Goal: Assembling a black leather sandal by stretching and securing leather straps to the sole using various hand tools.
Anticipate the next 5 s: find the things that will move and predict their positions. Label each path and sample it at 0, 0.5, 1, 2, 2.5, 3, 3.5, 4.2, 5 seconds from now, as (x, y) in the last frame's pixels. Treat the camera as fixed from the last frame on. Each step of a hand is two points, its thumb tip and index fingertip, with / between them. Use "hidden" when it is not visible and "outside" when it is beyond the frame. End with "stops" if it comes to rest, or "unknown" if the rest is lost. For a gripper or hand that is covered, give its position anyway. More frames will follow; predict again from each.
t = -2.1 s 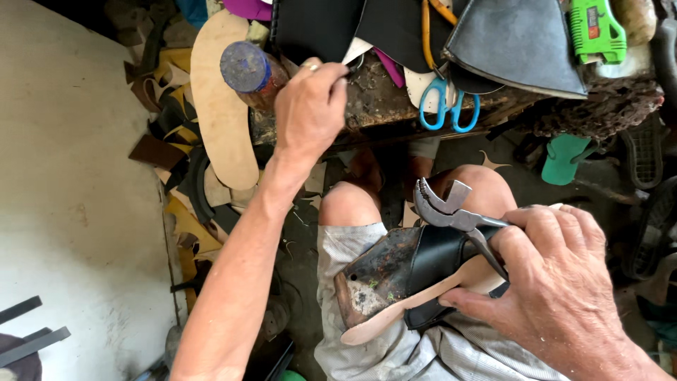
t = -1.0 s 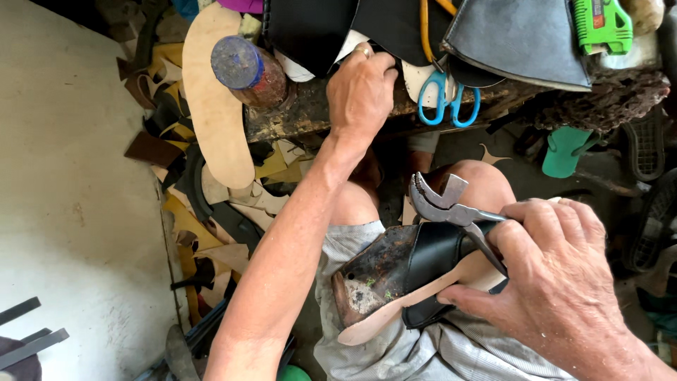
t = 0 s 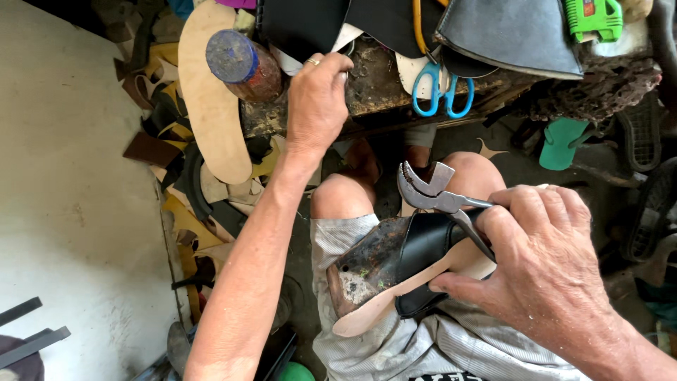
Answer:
left hand: (342, 73)/(350, 64) (394, 70)/(383, 71) (391, 68)/(382, 59) (368, 78)/(384, 43) (400, 68)/(394, 46) (396, 69)/(386, 68) (378, 61)/(373, 61) (348, 72)/(356, 65) (310, 130)/(316, 132)

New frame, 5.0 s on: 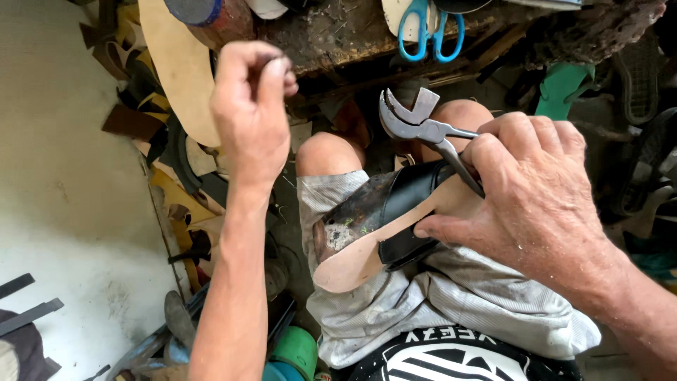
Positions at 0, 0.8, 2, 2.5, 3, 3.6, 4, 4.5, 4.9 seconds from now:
black leather sandal on a shoe last: (406, 217) (412, 220) (400, 224) (396, 224) (405, 216) (401, 206) (413, 211) (426, 205) (426, 204)
metal lasting pliers with hammer head: (433, 132) (439, 129) (442, 122) (435, 129) (431, 128) (427, 111) (454, 110) outside (541, 233)
left hand: (275, 66)/(282, 68) outside (485, 252)/(490, 280) unknown
right hand: (423, 237)/(480, 171) (428, 239)/(489, 167) (425, 232)/(491, 162) (421, 234)/(482, 160) (414, 235)/(477, 166) (432, 215)/(472, 160) (456, 186)/(503, 172) (579, 233)/(619, 225) (505, 294)/(537, 287)

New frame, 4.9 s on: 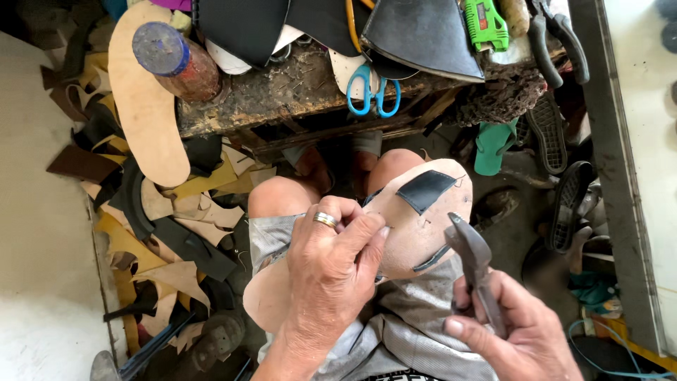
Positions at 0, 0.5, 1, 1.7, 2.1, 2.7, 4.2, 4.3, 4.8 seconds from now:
black leather sandal on a shoe last: (370, 239) (370, 233) (366, 238) (366, 236) (365, 236) (365, 231) (364, 242) (364, 242) (356, 243)
metal lasting pliers with hammer head: (475, 267) (440, 265) (434, 257) (437, 255) (429, 252) (463, 260) (424, 260) (421, 258) (417, 283)
left hand: (379, 225)/(380, 225) (374, 237)/(375, 220) (378, 261)/(376, 232) (378, 268)/(377, 228) (380, 271)/(377, 230) (380, 266)/(379, 226) (286, 244)/(280, 248) (292, 264)/(285, 261) (303, 251)/(309, 235)
right hand: (450, 326)/(476, 318) (421, 323)/(446, 322) (418, 312)/(435, 316) (423, 305)/(426, 293) (417, 306)/(428, 293) (435, 314)/(447, 301) (410, 302)/(429, 312) (408, 299)/(428, 311) (417, 326)/(410, 327)

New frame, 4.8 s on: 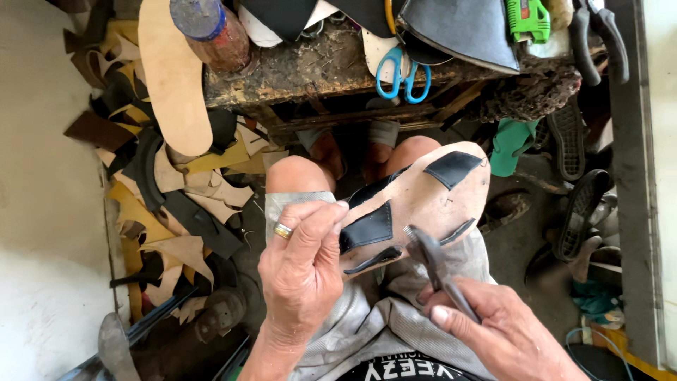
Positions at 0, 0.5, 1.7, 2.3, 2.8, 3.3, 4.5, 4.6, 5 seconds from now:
black leather sandal on a shoe last: (389, 217) (388, 220) (389, 197) (403, 223) (402, 228) (395, 225) stops
metal lasting pliers with hammer head: (436, 269) (431, 265) (415, 246) (426, 276) (422, 280) stops
left hand: (335, 221)/(342, 206) (346, 227)/(354, 214) (350, 192)/(360, 183) (380, 218)/(377, 214) (385, 235)/(388, 227) (392, 231)/(393, 228) (387, 220)/(390, 213) (388, 220)/(391, 213) (397, 224)/(393, 217)
right hand: (434, 310)/(424, 311) (432, 303)/(437, 321) (419, 270)/(447, 271) (427, 302)/(450, 312) (414, 313)/(439, 342) (412, 306)/(441, 333) (411, 305)/(444, 330) (410, 305)/(443, 331) (415, 309)/(449, 328)

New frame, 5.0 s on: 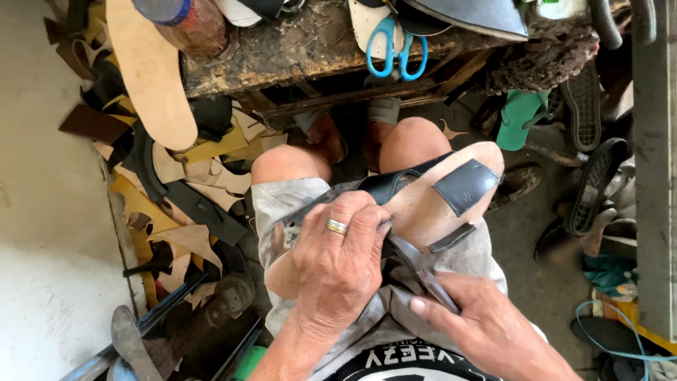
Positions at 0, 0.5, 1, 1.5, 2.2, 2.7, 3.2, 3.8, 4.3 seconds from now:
black leather sandal on a shoe last: (388, 216) (383, 218) (378, 220) (380, 217) (380, 219) (378, 221) (376, 225) (374, 223) (374, 217)
metal lasting pliers with hammer head: (419, 271) (502, 286) (436, 240) (507, 270) (505, 251) (474, 266) (428, 245) (412, 244) (573, 289)
left hand: (385, 222)/(383, 212) (379, 220)/(382, 210) (381, 216)/(377, 211) (379, 215)/(383, 212) (371, 215)/(378, 214) (370, 217)/(376, 211) (368, 217)/(372, 216) (378, 238)/(367, 175) (381, 223)/(361, 174)
right hand: (414, 300)/(449, 318) (464, 318)/(476, 280) (428, 284)/(449, 305) (444, 303)/(461, 319) (451, 298)/(445, 317) (434, 293)/(439, 311) (418, 278)/(440, 297) (418, 288)/(426, 289) (485, 313)/(481, 333)

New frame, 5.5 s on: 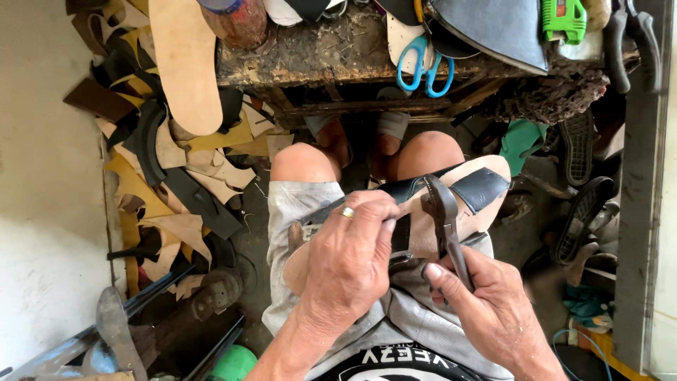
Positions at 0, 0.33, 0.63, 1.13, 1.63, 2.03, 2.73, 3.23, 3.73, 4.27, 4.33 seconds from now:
metal lasting pliers with hammer head: (446, 224) (445, 214) (441, 214) (442, 222) (438, 223) (437, 222) stops
left hand: (388, 218)/(395, 211) (319, 183)/(321, 172) (284, 88)/(287, 90) (340, 33)/(334, 25) (352, 29)/(352, 28) (352, 42)/(352, 34) (297, 107)/(300, 100) (388, 210)/(388, 207) stops
right hand: (431, 269)/(440, 290) (433, 259)/(442, 279) (430, 255)/(439, 273) (429, 260)/(432, 265) (425, 260)/(432, 267) (423, 256)/(435, 269) (421, 255)/(431, 269) stops

